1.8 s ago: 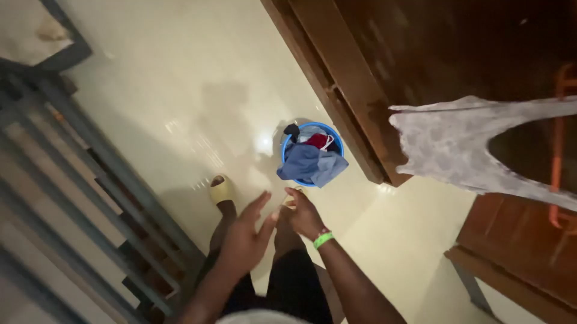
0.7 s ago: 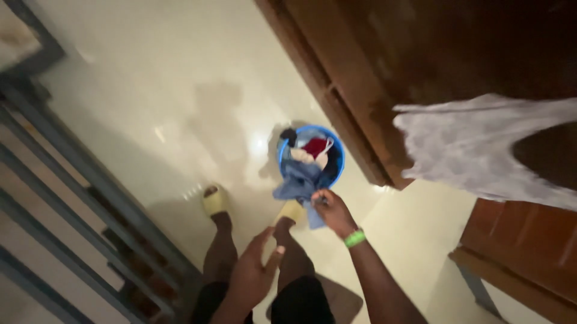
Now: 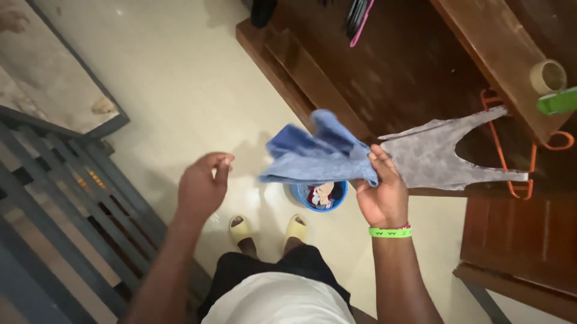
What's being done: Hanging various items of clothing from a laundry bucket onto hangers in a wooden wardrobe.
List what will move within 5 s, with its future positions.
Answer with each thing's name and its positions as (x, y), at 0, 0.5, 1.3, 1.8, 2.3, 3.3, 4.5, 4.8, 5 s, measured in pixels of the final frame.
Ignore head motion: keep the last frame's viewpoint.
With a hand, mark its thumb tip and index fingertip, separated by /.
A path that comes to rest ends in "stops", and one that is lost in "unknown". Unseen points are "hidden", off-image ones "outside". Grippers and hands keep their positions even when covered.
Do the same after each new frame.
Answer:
blue underwear: (317, 157) (324, 102) outside outside outside outside outside outside outside
left hand: (230, 163)/(232, 159) (340, 173)/(306, 123) outside outside outside outside outside outside outside
right hand: (375, 159)/(376, 148) (376, 92)/(382, 71) outside outside outside outside outside outside outside

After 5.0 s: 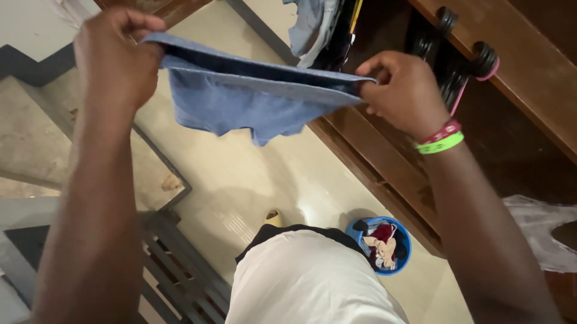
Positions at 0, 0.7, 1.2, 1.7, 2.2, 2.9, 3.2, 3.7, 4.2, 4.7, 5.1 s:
blue underwear: (257, 93) (281, 103) (303, 179) (318, 198) (311, 172) (304, 180) (307, 178) (297, 184) (300, 180) (338, 136) (352, 117)
left hand: (156, 48)/(157, 29) (182, 82)/(183, 70) (231, 180)/(241, 172) (293, 205)/(299, 192) (289, 192)/(295, 184) (281, 199)/(288, 187) (287, 196)/(291, 186) (277, 204)/(281, 195) (284, 198)/(291, 187) (327, 139)/(338, 127) (342, 122)/(353, 109)
right hand: (357, 82)/(359, 75) (388, 89)/(370, 75) (375, 181)/(367, 171) (384, 176)/(383, 170) (448, 121)/(447, 122) (432, 112)/(435, 111) (399, 93)/(409, 86) (399, 84)/(407, 85) (426, 48)/(439, 43) (420, 38)/(442, 8) (422, 13)/(437, 12)

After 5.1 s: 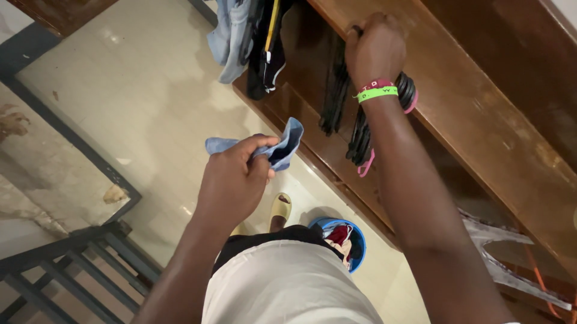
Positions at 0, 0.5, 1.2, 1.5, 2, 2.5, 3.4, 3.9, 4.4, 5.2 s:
blue underwear: (273, 149) (267, 166) (258, 162) (246, 163) (228, 171) (207, 183) (209, 172) (208, 182) (171, 180) (188, 188)
black plastic hanger: hidden (339, 88) (346, 137) (357, 156) (312, 154) (280, 149) (249, 143) (237, 140) (216, 118) (165, 165)
left hand: (262, 156)/(275, 140) (255, 161)/(268, 148) (234, 160)/(247, 146) (226, 162)/(234, 145) (196, 169)/(205, 150) (172, 178)/(179, 157) (212, 177)/(216, 150) (199, 165)/(199, 153) (160, 169)/(158, 155) (102, 215)/(105, 201)
right hand: (352, 29)/(366, 29) (358, 30)/(366, 38) (372, 123)/(377, 114) (386, 166)/(381, 145) (371, 133)/(365, 108) (308, 114)/(318, 105) (268, 101)/(267, 92) (250, 103)/(249, 80) (237, 145)/(238, 140) (282, 101)/(273, 104)

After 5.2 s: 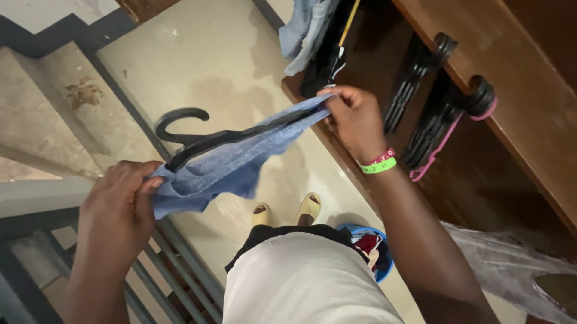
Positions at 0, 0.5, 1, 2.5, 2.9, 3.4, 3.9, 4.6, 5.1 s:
blue underwear: (230, 167) (240, 143) (231, 167) (238, 166) (236, 159) (245, 158) (265, 147) (323, 103) (346, 104)
black plastic hanger: (215, 140) (228, 125) (261, 136) (266, 135) (229, 127) (239, 133) (266, 130) (333, 99) (367, 97)
left hand: (154, 177)/(158, 165) (167, 161)/(169, 148) (131, 158)/(139, 164) (176, 172)/(169, 163) (132, 177)/(138, 175) (143, 175)/(147, 178) (190, 168)/(185, 168) (274, 134)/(270, 122) (326, 142)/(331, 119)
right hand: (328, 97)/(318, 99) (323, 102)/(310, 90) (277, 139)/(277, 120) (286, 136)/(285, 118) (338, 123)/(330, 101) (357, 119)/(346, 114) (360, 138)/(357, 134) (321, 106)/(316, 104) (362, 106)/(352, 113)

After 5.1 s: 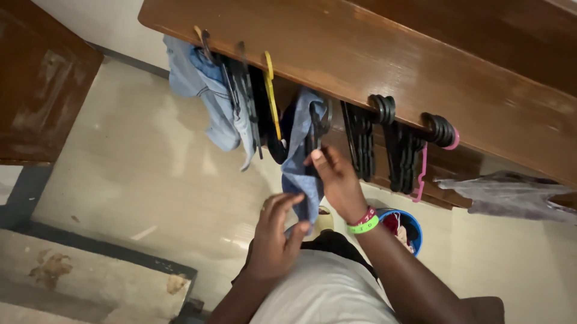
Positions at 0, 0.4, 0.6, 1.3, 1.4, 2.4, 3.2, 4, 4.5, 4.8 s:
blue underwear: (300, 157) (307, 155) (305, 158) (294, 136) (293, 135) (306, 200) stops
black plastic hanger: (314, 140) (315, 124) (306, 116) (297, 104) (296, 104) hidden hidden hidden hidden hidden
red shorts with white trim: (390, 222) (390, 222) (390, 222) (390, 222) (390, 222) (390, 222) (390, 222) (449, 279) (440, 288) (447, 289)
small beige garment: (402, 237) (402, 237) (402, 237) (402, 237) (402, 237) (402, 237) (398, 257) (438, 293) (431, 295) (417, 274)
left hand: (307, 222)/(298, 195) (307, 163)/(300, 140) (303, 153)/(296, 132) (290, 160)/(283, 141) (290, 159)/(283, 141) (387, 251)/(386, 257) (391, 293)/(387, 288) (400, 295)/(398, 282) (426, 298)/(420, 292) (429, 292)/(421, 288)
right hand: (316, 154)/(310, 159) (314, 135)/(317, 121) (308, 125)/(303, 116) (296, 116)/(300, 103) (296, 117)/(304, 99) (374, 256)/(374, 251) (375, 262)/(384, 252) (420, 302)/(424, 294) (423, 303)/(432, 298) (411, 291)/(419, 286)

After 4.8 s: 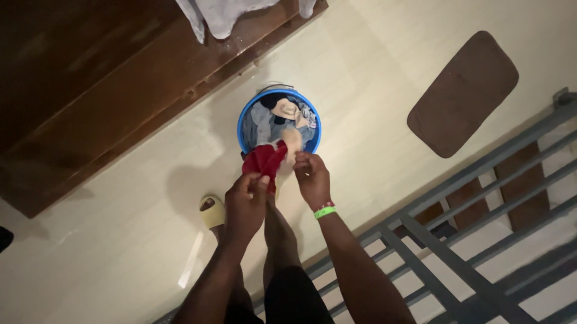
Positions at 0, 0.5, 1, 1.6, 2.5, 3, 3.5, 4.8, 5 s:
red shorts with white trim: (264, 162) (253, 169) (210, 221) (171, 240) (145, 233) (165, 225) (75, 317) (132, 295) (120, 307)
small beige garment: (291, 142) (281, 125) stops
left hand: (265, 178)/(263, 177) (253, 183)/(260, 184) (181, 235)/(177, 210) (124, 248)/(154, 220) (119, 235)/(116, 223) (142, 224)/(138, 205) (224, 214)/(220, 202) outside outside
right hand: (295, 167)/(296, 155) (281, 170)/(287, 149) (257, 180)/(251, 175) (285, 134)/(279, 110) (266, 161)/(263, 135) (256, 165)/(234, 154) (178, 288)/(141, 260) (323, 121)/(304, 103) (315, 120)/(299, 104)

